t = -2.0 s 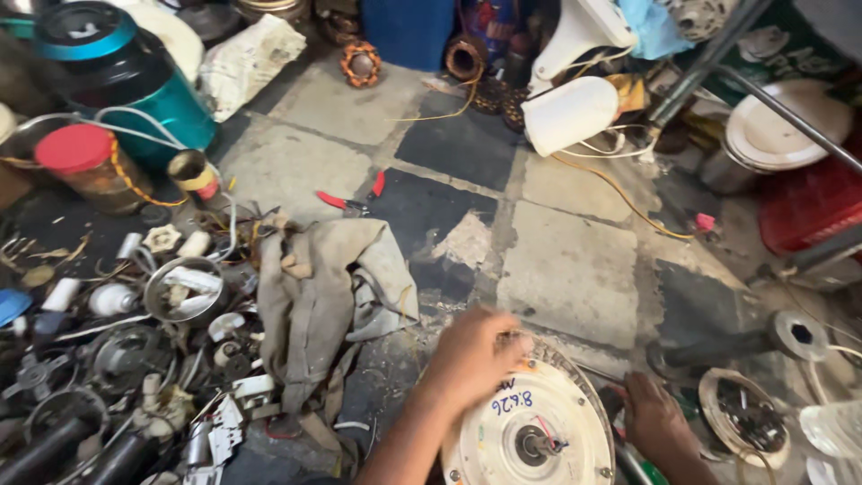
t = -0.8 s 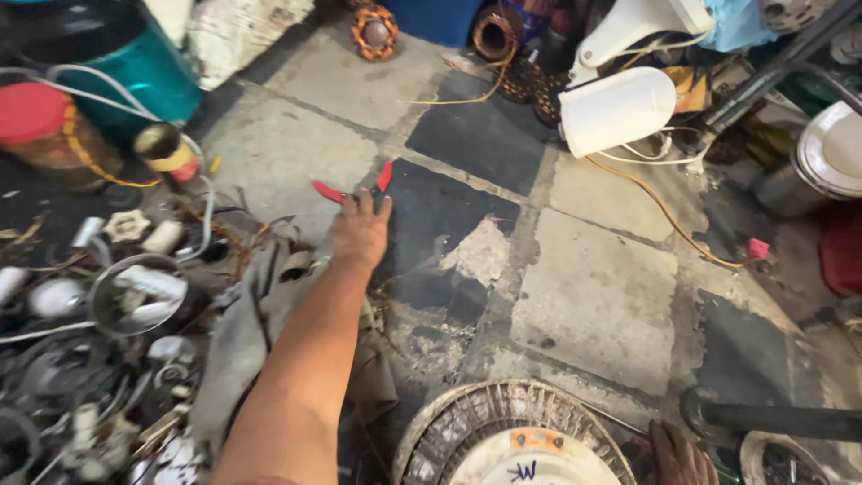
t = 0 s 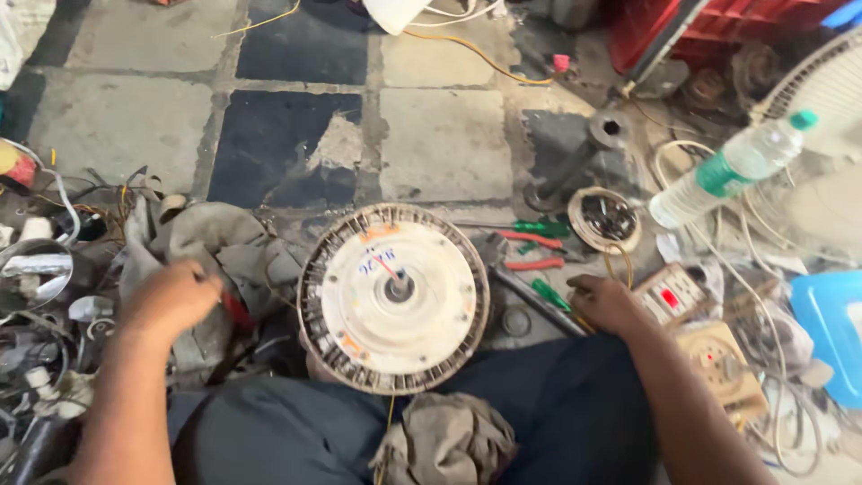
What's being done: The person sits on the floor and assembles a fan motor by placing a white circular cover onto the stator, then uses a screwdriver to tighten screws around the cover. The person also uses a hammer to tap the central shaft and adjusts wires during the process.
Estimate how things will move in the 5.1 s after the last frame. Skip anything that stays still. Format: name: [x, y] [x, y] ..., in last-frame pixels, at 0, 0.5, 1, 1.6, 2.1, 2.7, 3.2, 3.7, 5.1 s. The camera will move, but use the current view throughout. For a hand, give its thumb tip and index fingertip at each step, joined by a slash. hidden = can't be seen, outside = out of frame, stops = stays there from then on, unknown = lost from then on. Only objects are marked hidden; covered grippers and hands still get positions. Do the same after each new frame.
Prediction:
white round fan motor: [399, 296] [399, 296] [395, 282] [394, 272] [395, 270] [397, 268] [399, 264] [403, 264] [429, 278]
green-handled screwdriver with yellow collar: [554, 298] [538, 281] [635, 221] [748, 367] [771, 377] [770, 332] [773, 340] [809, 345] [491, 185]
red-handled wire cutters: [234, 307] [219, 335] [199, 373] stops
left hand: [216, 274]/[200, 274] [277, 282]/[257, 253] [327, 244]/[326, 239] [335, 240]/[336, 226] [335, 237]/[335, 224] [337, 233]/[338, 219] [340, 231]/[340, 218] [345, 232]/[344, 219] [377, 223]/[378, 220]
right hand: [568, 291]/[568, 275] [545, 283]/[548, 277] [637, 226]/[651, 215] [753, 339]/[739, 353] [758, 337]/[742, 367] [750, 309]/[745, 336] [748, 309]/[744, 338] [773, 314]/[772, 334] [480, 184]/[507, 120]

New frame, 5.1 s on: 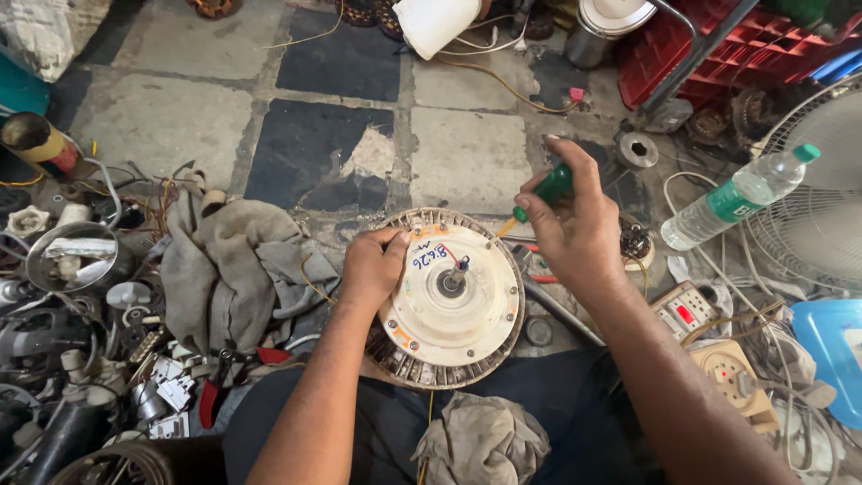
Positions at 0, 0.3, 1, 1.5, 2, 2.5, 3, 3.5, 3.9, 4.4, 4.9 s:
green-handled screwdriver with yellow collar: [533, 201] [534, 205] [521, 205] [515, 209] [519, 211] [515, 209] [528, 213] [571, 250] [556, 242] [542, 230] [538, 231]
left hand: [406, 235]/[405, 233] [407, 235]/[406, 231] [407, 236]/[406, 232] [407, 237]/[406, 232] [405, 235]/[404, 232] [404, 236]/[405, 231] [402, 235]/[402, 230] [445, 292]/[435, 248] [447, 268]/[448, 256] stops
right hand: [522, 199]/[554, 141] [517, 207]/[546, 145] [517, 195]/[522, 136] [514, 197]/[518, 151] [511, 204]/[524, 153] [506, 199]/[516, 150] [531, 204]/[546, 149] [581, 239]/[608, 193] [557, 232]/[579, 182] [541, 219]/[554, 158] [540, 221]/[543, 165]

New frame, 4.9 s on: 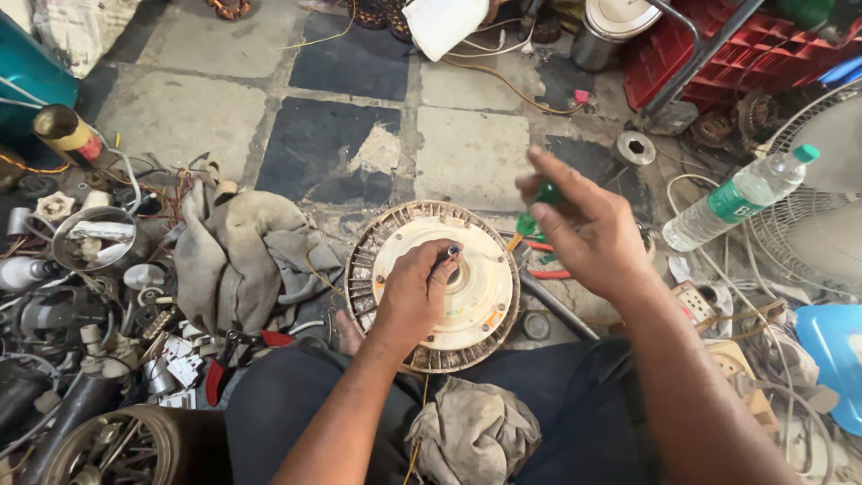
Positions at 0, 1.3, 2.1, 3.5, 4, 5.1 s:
green-handled screwdriver with yellow collar: [529, 221] [535, 225] [544, 223] [542, 282] [535, 280] [534, 272]
left hand: [449, 261]/[450, 246] [449, 261]/[451, 245] [464, 273]/[443, 208] [459, 277]/[411, 219] stops
right hand: [532, 211]/[535, 156] [525, 215]/[542, 165] [548, 216]/[571, 158] [551, 283]/[560, 226] [521, 275]/[549, 236] [521, 272]/[544, 232]

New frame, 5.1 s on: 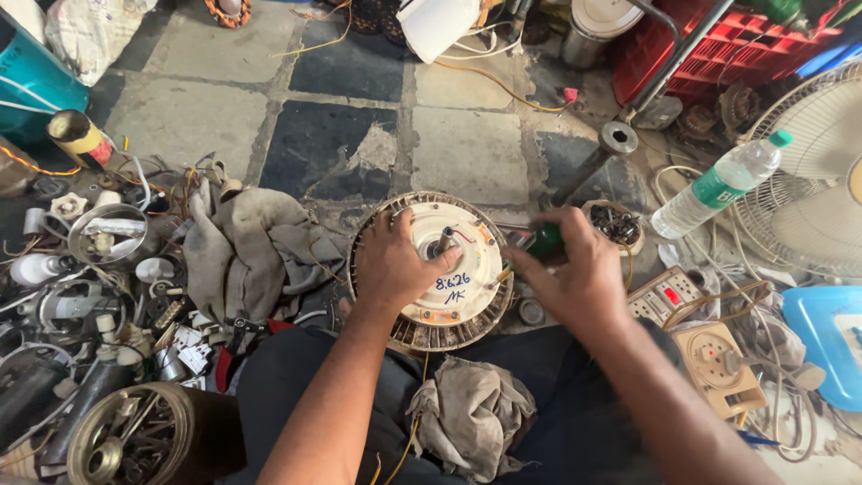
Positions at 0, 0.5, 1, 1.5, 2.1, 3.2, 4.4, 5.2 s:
green-handled screwdriver with yellow collar: [527, 252] [524, 252] [516, 258] [526, 251] [517, 255] [520, 254] [524, 252] [571, 251]
left hand: [456, 259]/[407, 210] [456, 257]/[406, 209] [455, 258]/[407, 212] [456, 258]/[406, 212] [456, 257]/[407, 211] [456, 256]/[405, 211] [457, 242]/[451, 223] [462, 254]/[420, 207]
right hand: [515, 252]/[536, 215] [508, 252]/[534, 201] [509, 271]/[504, 210] [513, 256]/[538, 209] [517, 270]/[516, 212] [518, 259]/[529, 200] [513, 256]/[533, 196] [571, 250]/[603, 199]

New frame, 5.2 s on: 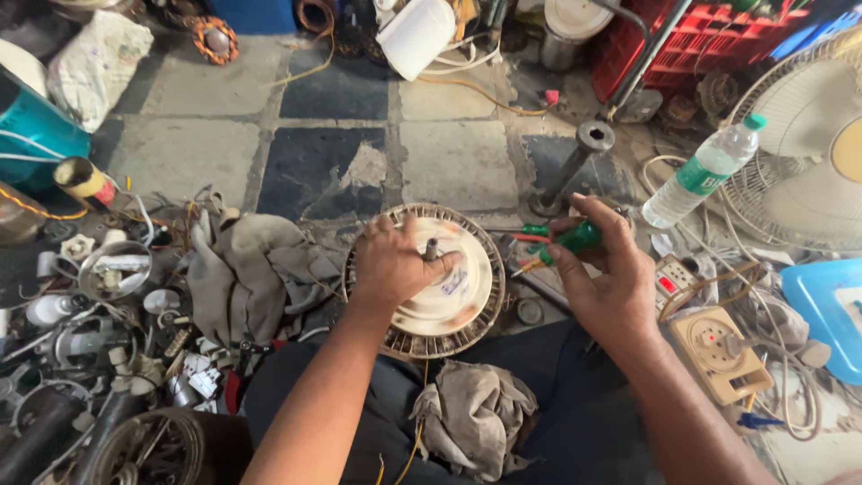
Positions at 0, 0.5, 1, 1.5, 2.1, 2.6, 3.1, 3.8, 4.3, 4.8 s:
white round fan motor: [431, 273] [433, 273] [433, 273] [432, 274] [426, 269] [429, 269] [421, 269] [424, 270] [390, 252] [365, 244]
green-handled screwdriver with yellow collar: [554, 251] [521, 274] [506, 277] [497, 279] [483, 278] [494, 271] [485, 268] [504, 413] hidden hidden
flanged metal rod hammer: [570, 170] [570, 170] [570, 170] [570, 170] [570, 170] [570, 170] [570, 170] [570, 170] [570, 170] [597, 194]
left hand: [455, 262]/[410, 220] [452, 261]/[395, 216] [455, 264]/[396, 218] [454, 263]/[395, 218] [451, 257]/[388, 214] [448, 256]/[387, 215] [439, 251]/[433, 234] [440, 246]/[410, 205] [349, 222]/[371, 196] [359, 224]/[390, 200]
right hand: [554, 250]/[578, 198] [520, 276]/[539, 223] [505, 281]/[520, 225] [490, 270]/[499, 232] [479, 284]/[477, 227] [481, 276]/[493, 233] [486, 281]/[478, 236] [542, 387]/[531, 379] [563, 168]/[559, 139] [605, 208]/[606, 198]

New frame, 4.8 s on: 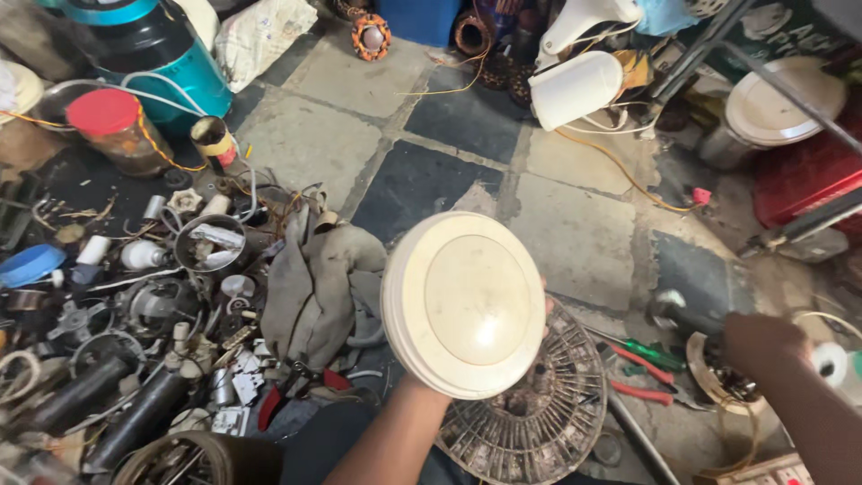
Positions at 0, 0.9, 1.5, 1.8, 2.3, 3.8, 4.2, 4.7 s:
white round fan motor: [465, 304] [489, 317] [512, 353] [513, 360] [514, 363] [519, 366] [514, 359] [514, 360]
flanged metal rod hammer: [741, 337] [581, 406] outside [598, 445] [586, 450] [648, 368] stops
left hand: [468, 284]/[506, 266] [487, 288]/[523, 271] [552, 355]/[513, 285] [545, 359]/[540, 334] [561, 359]/[531, 342] [468, 327]/[463, 319] [467, 302]/[468, 286] [473, 304]/[477, 290]
right hand: [732, 344]/[735, 331] [567, 422]/[592, 391] [606, 458]/[615, 454] [553, 411]/[565, 413] [542, 416]/[550, 423] [554, 375]/[555, 333] [535, 356]/[525, 338] [510, 349]/[544, 334]

